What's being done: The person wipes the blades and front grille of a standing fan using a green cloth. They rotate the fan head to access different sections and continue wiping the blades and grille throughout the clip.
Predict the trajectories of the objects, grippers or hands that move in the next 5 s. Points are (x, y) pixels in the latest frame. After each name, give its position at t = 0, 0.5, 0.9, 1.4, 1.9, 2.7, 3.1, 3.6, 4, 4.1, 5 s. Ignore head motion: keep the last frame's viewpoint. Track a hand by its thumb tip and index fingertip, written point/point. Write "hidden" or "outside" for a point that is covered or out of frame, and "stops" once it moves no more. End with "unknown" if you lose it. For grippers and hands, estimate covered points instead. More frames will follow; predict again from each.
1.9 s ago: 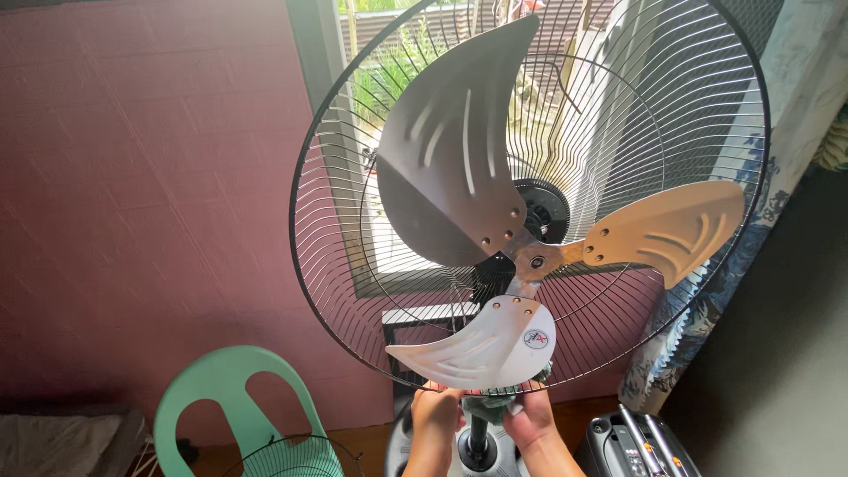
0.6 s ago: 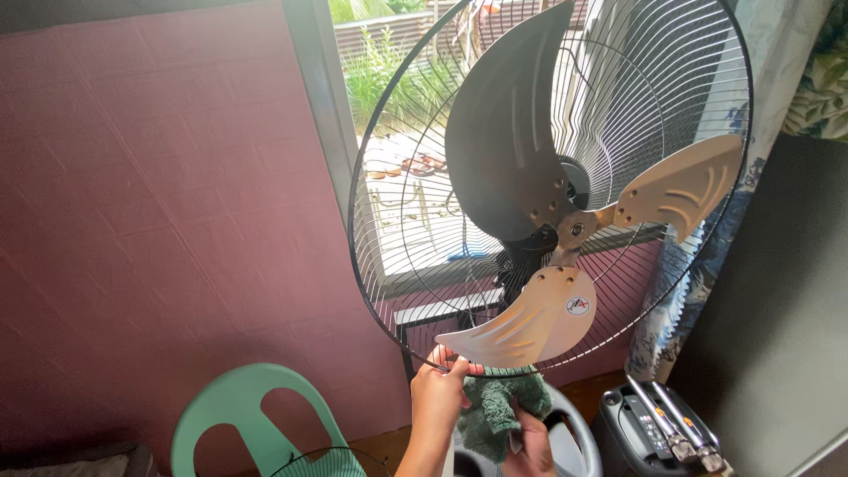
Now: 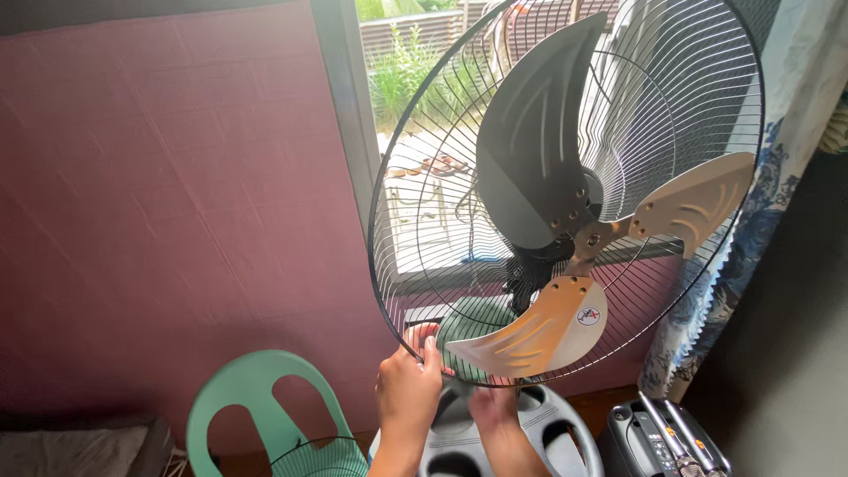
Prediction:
standing fan with metal blades: (583, 232) (580, 234) (580, 235) (573, 240) (571, 238) (564, 239) (567, 247) (561, 248) (549, 248) stops
green cloth: (477, 338) (470, 413) (473, 342) (451, 392) (449, 399) (453, 397) (459, 429) (458, 245) (388, 289) (383, 292) (396, 292)
brush with white and blue handle: hidden hidden hidden (337, 409) hidden hidden hidden (315, 401) (317, 389) hidden hidden
left hand: (432, 337)/(434, 329) (431, 335)/(434, 326) (427, 334)/(433, 329) (424, 334)/(424, 330) (424, 340)/(422, 318) (422, 348)/(417, 334) (423, 360)/(419, 332) (399, 337)/(401, 269) (374, 287)/(392, 249) (374, 285)/(394, 253) (374, 301)/(387, 259)
right hand: (483, 351)/(468, 340) (479, 407)/(457, 397) (494, 356)/(481, 345) (465, 390)/(445, 374) (457, 394)/(439, 373) (459, 393)/(460, 376) (466, 433)/(472, 407) (471, 265)/(474, 233) (380, 308)/(380, 283) (374, 314)/(375, 284) (386, 297)/(395, 272)

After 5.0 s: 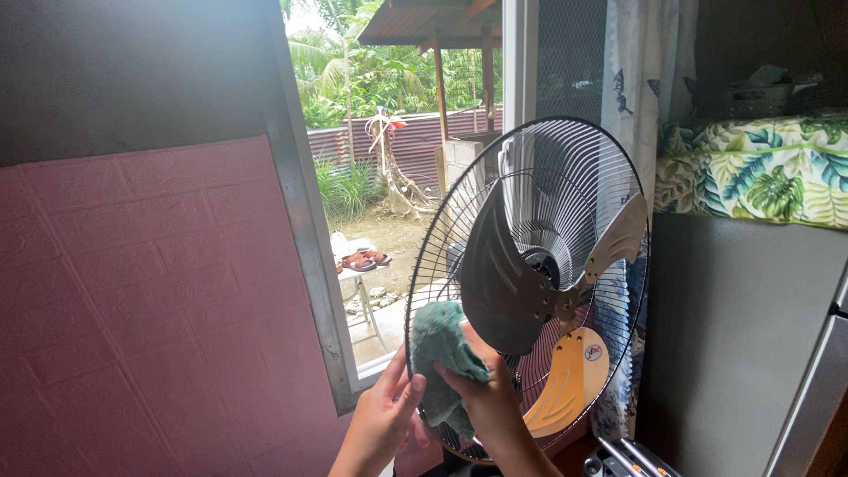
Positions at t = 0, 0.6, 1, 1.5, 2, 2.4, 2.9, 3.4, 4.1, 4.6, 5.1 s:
standing fan with metal blades: (550, 294) (547, 294) (535, 303) (541, 299) (545, 296) (553, 296) (569, 290) (575, 292) (588, 289) (580, 292) (576, 289)
green cloth: (443, 360) (444, 292) (450, 214) (457, 201) (454, 203) (475, 173) (530, 126) (545, 119) (551, 121) (581, 130) (597, 143)
brush with white and blue handle: hidden hidden hidden hidden (338, 346) (346, 360) (347, 359) (357, 242) (363, 242) (351, 246) (348, 245)
left hand: (423, 375)/(408, 338) (445, 361)/(442, 332) (431, 366)/(413, 319) (428, 362)/(415, 312) (439, 257)/(427, 263) (429, 256)/(427, 238) (444, 240)/(434, 219) (484, 168)/(458, 182) (481, 170)/(455, 186) (470, 176)/(447, 191) (470, 173)/(447, 187)
right hand: (437, 366)/(434, 344) (427, 348)/(393, 330) (449, 244)/(416, 232) (460, 209)/(435, 201) (463, 199)/(434, 196) (481, 167)/(458, 166) (566, 125)/(530, 108) (578, 114)/(552, 102) (559, 111)/(547, 103) (607, 123)/(585, 118) (609, 146)/(594, 131)

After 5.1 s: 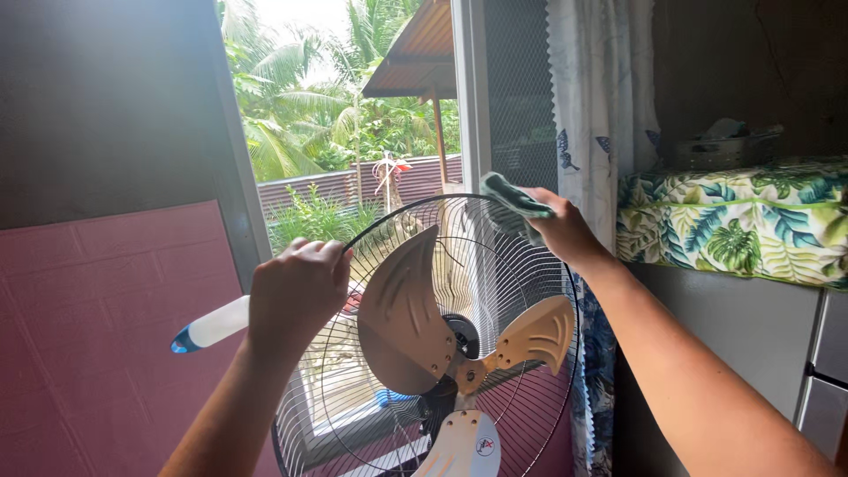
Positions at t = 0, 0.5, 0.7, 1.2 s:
standing fan with metal blades: (457, 360) (463, 374) (462, 373) (481, 355)
green cloth: (514, 207) (494, 205) (488, 205) (565, 269)
brush with white and blue handle: (221, 322) (282, 236) (321, 188) (354, 169)
left hand: (353, 249)/(335, 261) (442, 225)/(405, 221) (458, 224)/(426, 216) (477, 218)/(432, 209)
right hand: (523, 210)/(512, 195) (509, 204)/(497, 193) (499, 222)/(488, 199) (574, 242)/(557, 259)

